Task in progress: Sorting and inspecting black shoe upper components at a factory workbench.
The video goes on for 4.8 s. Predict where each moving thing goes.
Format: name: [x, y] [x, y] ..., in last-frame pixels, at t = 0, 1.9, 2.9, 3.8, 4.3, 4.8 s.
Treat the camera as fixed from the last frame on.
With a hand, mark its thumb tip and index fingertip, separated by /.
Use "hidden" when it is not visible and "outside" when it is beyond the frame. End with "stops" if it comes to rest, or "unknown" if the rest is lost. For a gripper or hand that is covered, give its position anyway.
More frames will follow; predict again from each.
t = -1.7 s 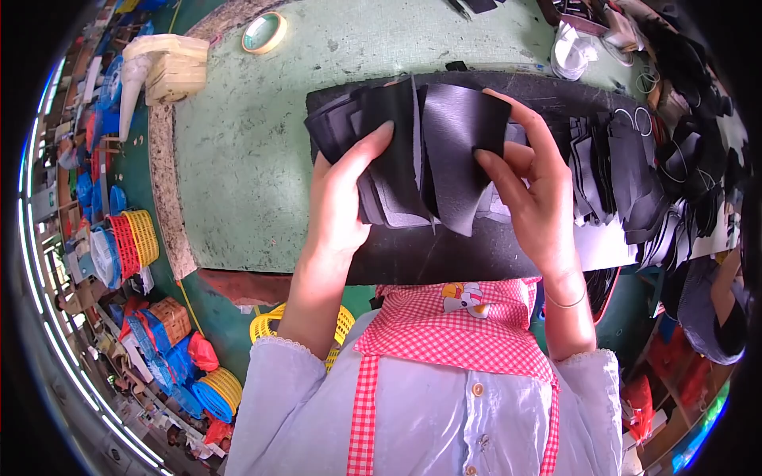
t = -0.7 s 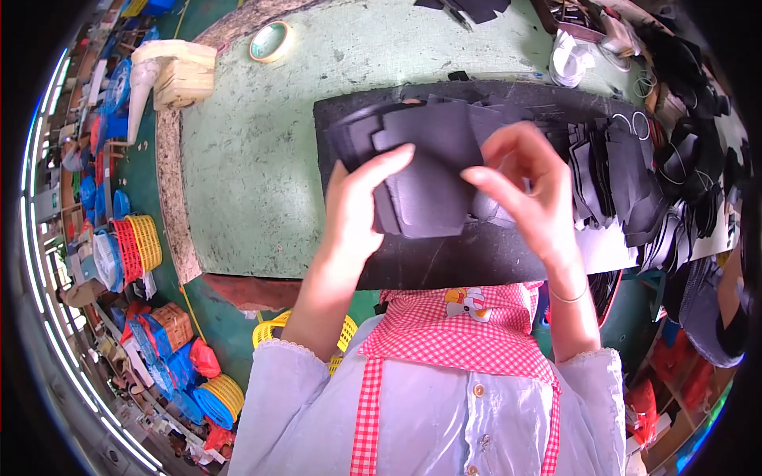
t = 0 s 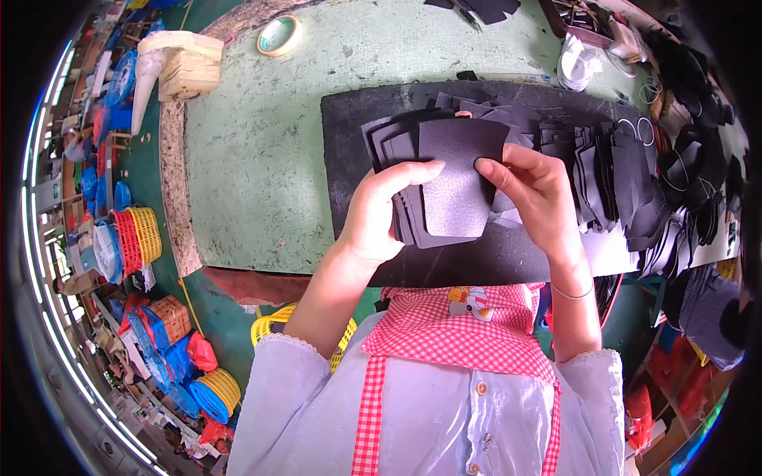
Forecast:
small stack of black leather pieces: [431, 176] [387, 146] [610, 163] [593, 144] [592, 141] [618, 163]
left hand: [423, 161]/[445, 139] [370, 148]/[418, 128] [644, 181]/[619, 129] [621, 153]/[601, 114] [630, 158]/[600, 118] [636, 176]/[621, 143]
right hand: [478, 171]/[484, 168] [500, 167]/[517, 139] [622, 188]/[615, 182] [633, 179]/[640, 187] [635, 186]/[645, 197] [631, 191]/[628, 197]

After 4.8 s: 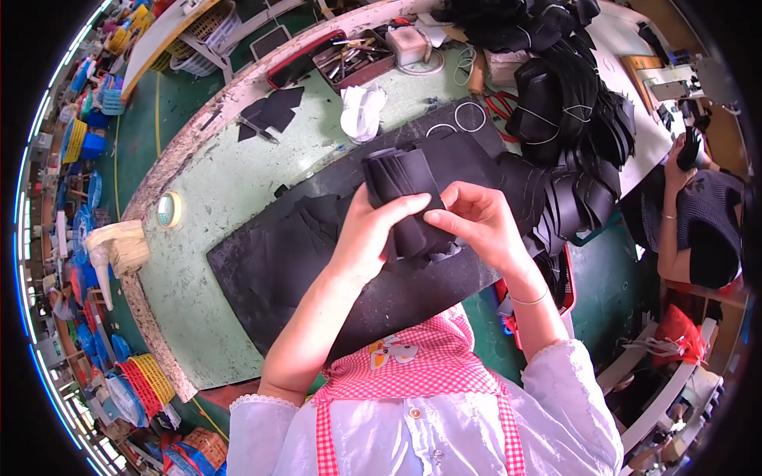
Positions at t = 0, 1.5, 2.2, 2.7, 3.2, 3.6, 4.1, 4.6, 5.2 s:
small stack of black leather pieces: [402, 196] [403, 187] [382, 207] [301, 250] [248, 286] [247, 288] [233, 287] [236, 294] [235, 294]
left hand: [421, 198]/[411, 167] [427, 195]/[414, 158] [390, 192]/[401, 171] [292, 245]/[312, 231] [244, 281]/[258, 254] [248, 277]/[256, 258] [232, 283]/[239, 269] stops
right hand: [432, 211]/[437, 216] [418, 228]/[430, 222] [451, 193]/[468, 203] [346, 238]/[356, 230] [286, 266]/[293, 251] [283, 268]/[298, 257] [311, 250]/[319, 228] [288, 261]/[300, 237] [279, 271]/[284, 247]

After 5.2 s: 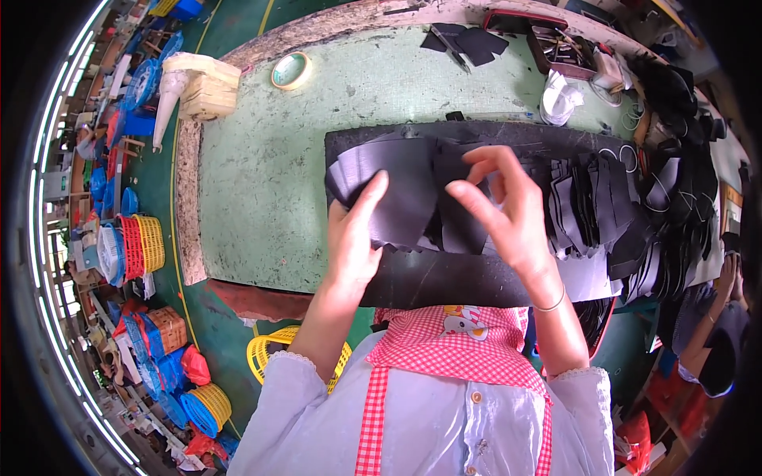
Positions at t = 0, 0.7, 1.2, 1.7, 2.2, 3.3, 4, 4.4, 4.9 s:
small stack of black leather pieces: [387, 188] [380, 185] [410, 187] [486, 196] [471, 204] [473, 196] stops
thick stack of black leather pieces: [588, 202] [588, 202] [588, 202] [588, 202] [564, 203] [516, 216] [572, 221] [538, 226] [530, 249]
left hand: [385, 174]/[390, 165] [380, 172]/[390, 159] [393, 166]/[398, 152] [449, 177]/[436, 118] [457, 224]/[462, 212] [540, 232]/[509, 168] [571, 276]/[546, 137] [532, 161]/[547, 153] [563, 263]/[551, 178]
right hand: [455, 190]/[473, 169] [466, 182]/[485, 176] [456, 197]/[471, 195] [597, 195]/[598, 196] [602, 200]/[618, 184] [544, 242]/[566, 217] [598, 288]/[625, 214] [549, 252]/[593, 190] [549, 270]/[561, 224]

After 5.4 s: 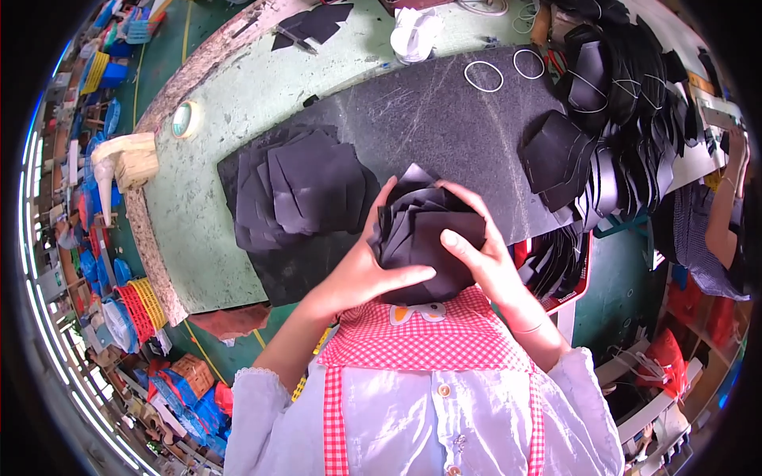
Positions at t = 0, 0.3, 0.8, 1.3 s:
thick stack of black leather pieces: [429, 238] [440, 252] [433, 241] [432, 228]
left hand: [426, 270]/[394, 180] [423, 265]/[399, 195] [441, 285]/[428, 220] [423, 257]/[431, 215]
right hand: [443, 236]/[453, 186] [453, 251]/[473, 179] [432, 245]/[465, 184] [468, 197]/[476, 149]

